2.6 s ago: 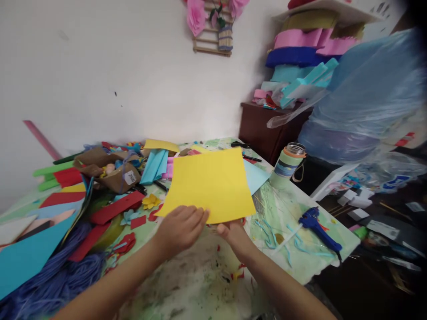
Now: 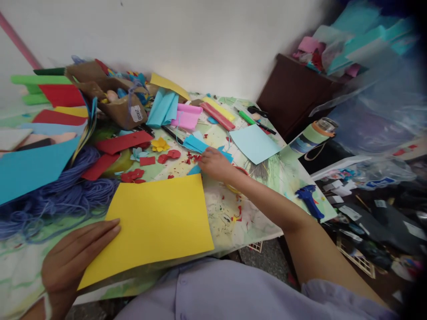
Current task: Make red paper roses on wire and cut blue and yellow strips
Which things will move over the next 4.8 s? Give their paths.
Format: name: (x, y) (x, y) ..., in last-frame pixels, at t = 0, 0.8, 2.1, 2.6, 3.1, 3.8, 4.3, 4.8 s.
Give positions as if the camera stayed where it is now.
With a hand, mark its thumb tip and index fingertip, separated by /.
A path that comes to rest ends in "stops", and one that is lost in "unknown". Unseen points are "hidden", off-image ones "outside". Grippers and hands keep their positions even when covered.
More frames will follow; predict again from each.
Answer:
yellow paper sheet: hidden (174, 207) (175, 211) (179, 214) (184, 197) (183, 192) stops
blue paper strip: (197, 168) (210, 151) stops
right hand: (202, 165)/(202, 167) (210, 234)/(201, 231) (187, 188)/(186, 178) (188, 179)/(186, 178) (198, 192)/(199, 179) (211, 196)/(214, 200) (210, 196)/(217, 203) (210, 197)/(218, 205)

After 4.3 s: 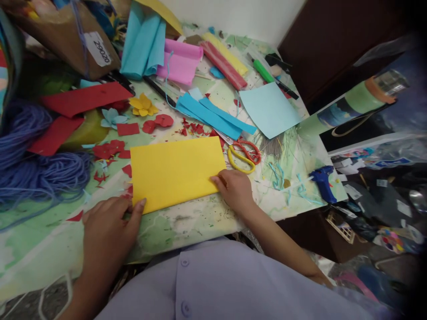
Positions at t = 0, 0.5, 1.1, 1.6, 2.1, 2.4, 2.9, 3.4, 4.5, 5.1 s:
yellow paper sheet: (177, 172) (177, 172) (178, 173) (182, 204) (177, 215) (186, 180) (183, 167) (183, 165) (184, 167) (183, 169)
left hand: (141, 202)/(130, 219) (143, 202)/(131, 217) (144, 206)/(129, 199) unknown
right hand: (212, 177)/(220, 184) (212, 178)/(221, 186) (216, 178)/(220, 186) (219, 212)/(213, 212) (249, 194)/(240, 197) (228, 203)/(224, 207) (218, 184)/(226, 190) (219, 177)/(224, 183) (217, 181)/(227, 192) (216, 186)/(226, 193)

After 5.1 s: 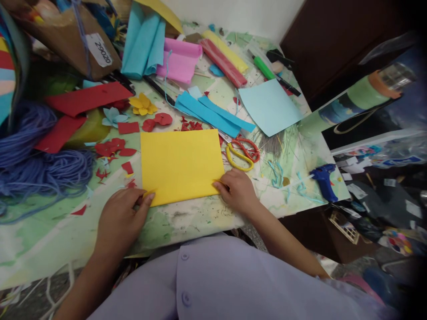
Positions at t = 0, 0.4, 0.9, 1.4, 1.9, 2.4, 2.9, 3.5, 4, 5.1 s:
yellow paper sheet: (181, 166) (182, 166) (182, 166) (182, 164) (182, 164) (183, 164) (182, 165) (182, 165) (177, 163) (178, 153)
red and yellow scissors: (239, 151) (239, 151) (239, 151) (239, 151) (239, 151) (239, 151) (239, 151) (239, 151) (233, 149) (265, 186)
left hand: (152, 195)/(148, 201) (152, 194)/(146, 202) (151, 198)/(161, 183) (159, 205)/(175, 197) (186, 203)/(190, 184) (191, 208)/(193, 186) (188, 208)/(188, 184) (181, 202)/(176, 177) (181, 177)/(186, 168) (186, 179)/(181, 154)
right hand: (214, 183)/(224, 191) (214, 181)/(223, 189) (213, 182)/(223, 187) (213, 182)/(223, 188) (213, 182)/(223, 186) (204, 206)/(202, 184) (192, 231)/(197, 186) (211, 196)/(208, 176) (242, 161)/(238, 145) (265, 208)/(244, 172)

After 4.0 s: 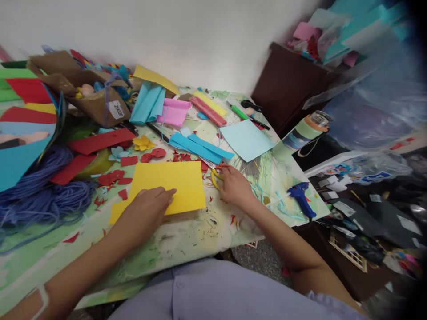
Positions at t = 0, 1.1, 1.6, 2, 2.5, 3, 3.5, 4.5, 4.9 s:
yellow paper sheet: (167, 188) (168, 179) (169, 177) (165, 204) stops
red and yellow scissors: (217, 174) (240, 202) (225, 205) (219, 208) (223, 209) (221, 210) (221, 211) (222, 208) (226, 207)
left hand: (168, 200)/(175, 193) (173, 201)/(170, 180) (172, 194)/(181, 190) (178, 199)/(168, 207) (178, 197)/(166, 205) (176, 198)/(161, 206) (168, 196)/(164, 196) (173, 194)/(167, 199) (161, 188)/(158, 190)
right hand: (224, 184)/(220, 170) (238, 221)/(223, 192) (236, 215)/(208, 217) (234, 210)/(198, 221) (239, 214)/(203, 222) (232, 211)/(205, 224) (232, 219)/(206, 220) (230, 215)/(208, 219) (236, 215)/(215, 220)

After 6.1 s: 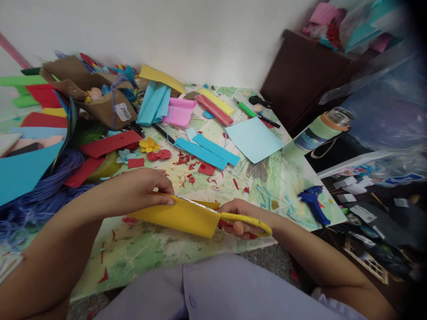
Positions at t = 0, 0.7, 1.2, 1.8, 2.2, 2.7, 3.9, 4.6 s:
yellow paper sheet: (175, 216) (178, 216) (184, 218) (185, 215) (190, 220) (194, 220) (199, 222) (201, 222)
red and yellow scissors: (227, 219) (229, 218) (227, 215) (229, 214) (225, 215) (225, 214) (221, 212) (218, 210)
left hand: (175, 199)/(169, 202) (166, 196)/(161, 201) (175, 198)/(169, 201) (165, 191)/(161, 193) (174, 199)/(166, 201) (177, 200)/(170, 201) (180, 201)/(176, 202) (187, 203)/(182, 201)
right hand: (236, 233)/(229, 228) (240, 231)/(227, 233) (236, 225)/(231, 232) (240, 227)/(222, 229) (237, 226)/(219, 229) (233, 226)/(224, 228) (230, 223)/(218, 225) (220, 227)/(208, 222)

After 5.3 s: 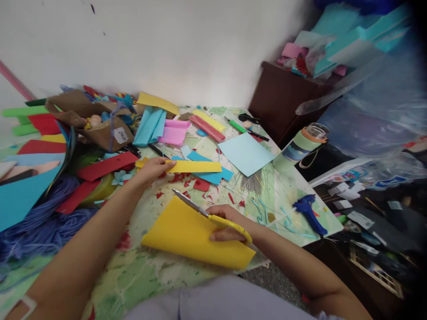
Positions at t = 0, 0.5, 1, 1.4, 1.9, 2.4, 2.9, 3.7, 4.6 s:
yellow paper sheet: (195, 235) (194, 233) (154, 225) (171, 215) (167, 209) stops
red and yellow scissors: (216, 220) (213, 212) (231, 190) (234, 193) stops
right hand: (209, 245)/(203, 228) (205, 239)/(200, 221) (234, 199)/(231, 183) (221, 217)/(219, 200) (202, 228)/(201, 228) (197, 212)/(202, 216) (196, 212)/(203, 219) (194, 214)/(203, 220) (195, 214)/(202, 201)

